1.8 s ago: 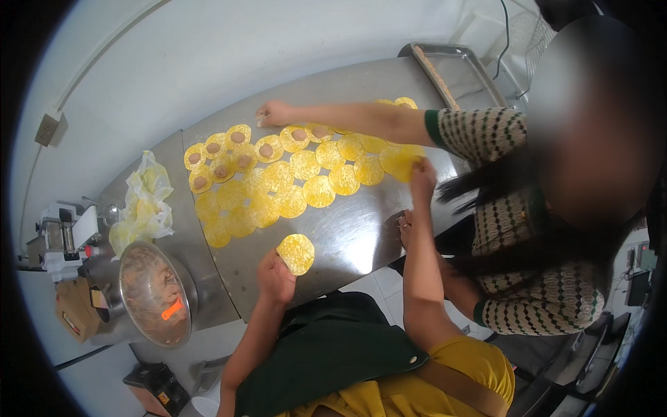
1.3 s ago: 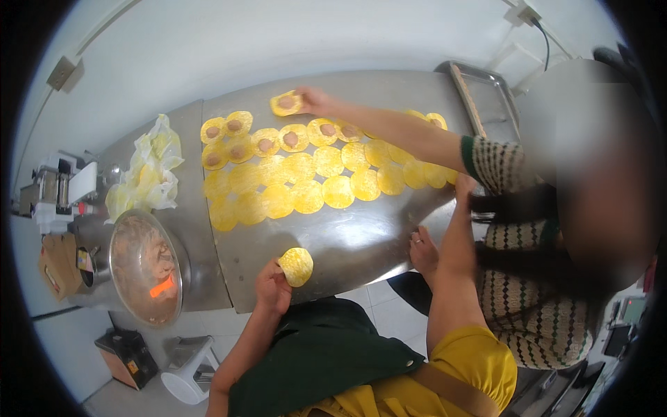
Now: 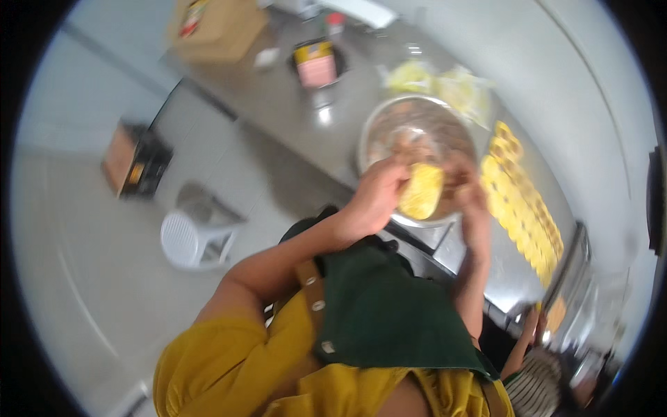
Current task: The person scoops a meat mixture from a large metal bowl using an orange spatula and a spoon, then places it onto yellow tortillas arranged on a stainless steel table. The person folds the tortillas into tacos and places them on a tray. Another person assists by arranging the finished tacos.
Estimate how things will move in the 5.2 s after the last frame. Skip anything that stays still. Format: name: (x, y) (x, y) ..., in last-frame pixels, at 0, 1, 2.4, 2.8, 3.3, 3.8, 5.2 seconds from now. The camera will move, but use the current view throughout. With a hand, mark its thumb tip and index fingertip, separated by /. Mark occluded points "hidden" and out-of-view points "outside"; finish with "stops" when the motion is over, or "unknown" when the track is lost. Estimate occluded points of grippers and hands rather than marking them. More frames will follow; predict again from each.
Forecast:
round yellow tortilla: (421, 191) (467, 221) (469, 213) stops
left hand: (413, 171)/(422, 163) (450, 266)/(453, 267) (455, 260)/(461, 254) (350, 213)/(354, 204) (315, 139)/(312, 132) (326, 139)/(321, 132) (288, 162)/(284, 156)
right hand: (470, 183)/(468, 164) (461, 223)/(465, 217) (478, 112)/(479, 107) (444, 103)/(444, 99) (338, 59)/(340, 44) (325, 59)/(327, 48) (440, 106)/(450, 109)

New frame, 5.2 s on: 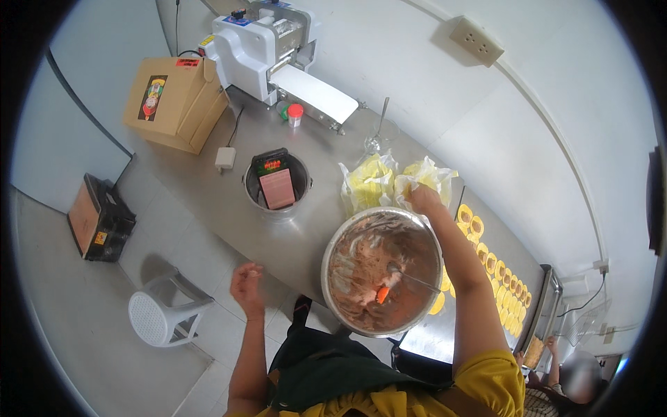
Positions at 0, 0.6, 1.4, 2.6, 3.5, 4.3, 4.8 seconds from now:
thin stack of yellow tortillas: hidden (435, 189) (474, 348) (423, 345) (431, 346) (427, 341) (433, 331)
left hand: (258, 272)/(254, 266) (269, 286)/(259, 282) (473, 351)/(474, 346) (422, 343)/(424, 342) (430, 345)/(432, 343) (426, 346)/(425, 344) (428, 343)/(427, 342)
right hand: (405, 199)/(414, 200) (444, 193)/(447, 195) (479, 351)/(475, 352) (450, 312)/(450, 308) (490, 332)/(496, 323) outside outside

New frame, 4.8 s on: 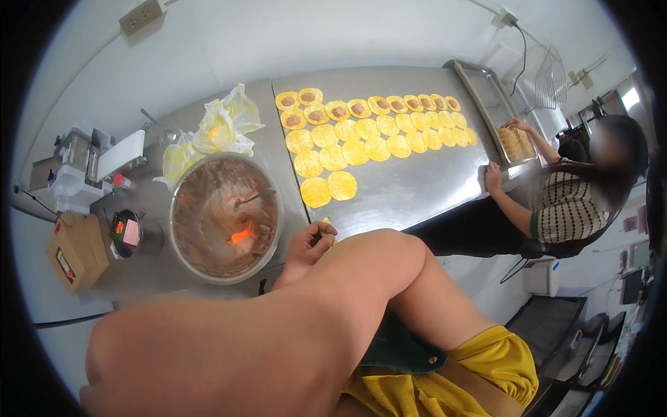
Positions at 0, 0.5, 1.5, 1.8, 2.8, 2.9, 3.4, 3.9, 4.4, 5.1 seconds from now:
round yellow tortilla: hidden hidden hidden (354, 196) (363, 184) (363, 183) (368, 177) stops
round yellow tortilla: hidden hidden hidden hidden hidden hidden (371, 199) (381, 181) (387, 176) (386, 175)
thin stack of yellow tortillas: (326, 222) (330, 222) (338, 227) (351, 196) (358, 220) (359, 220) (378, 205) (374, 209) (376, 207) (403, 175)
left hand: (332, 237)/(333, 236) (336, 236)/(337, 235) (334, 224)/(328, 210) (351, 202)/(349, 197) (352, 221)/(351, 224) (353, 220)/(352, 223) (373, 203)/(375, 204) (359, 212)/(360, 213) (361, 207)/(363, 208) (392, 207)/(391, 191)
right hand: outside outside (338, 180)/(340, 175) (366, 197)/(361, 195) (369, 174)/(368, 171) (369, 173)/(368, 170) (384, 193)/(375, 194) (391, 170)/(389, 167) (393, 172)/(392, 163) (413, 183)/(406, 177)

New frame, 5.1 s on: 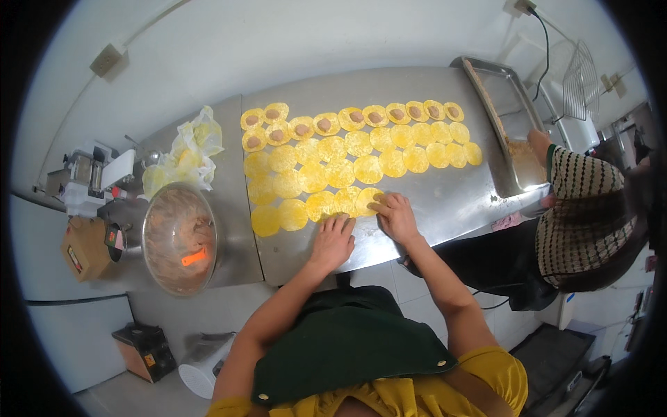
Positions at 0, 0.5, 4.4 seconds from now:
right hand: (381, 211)/(373, 204) (384, 204)/(376, 199) (201, 158)/(199, 157)

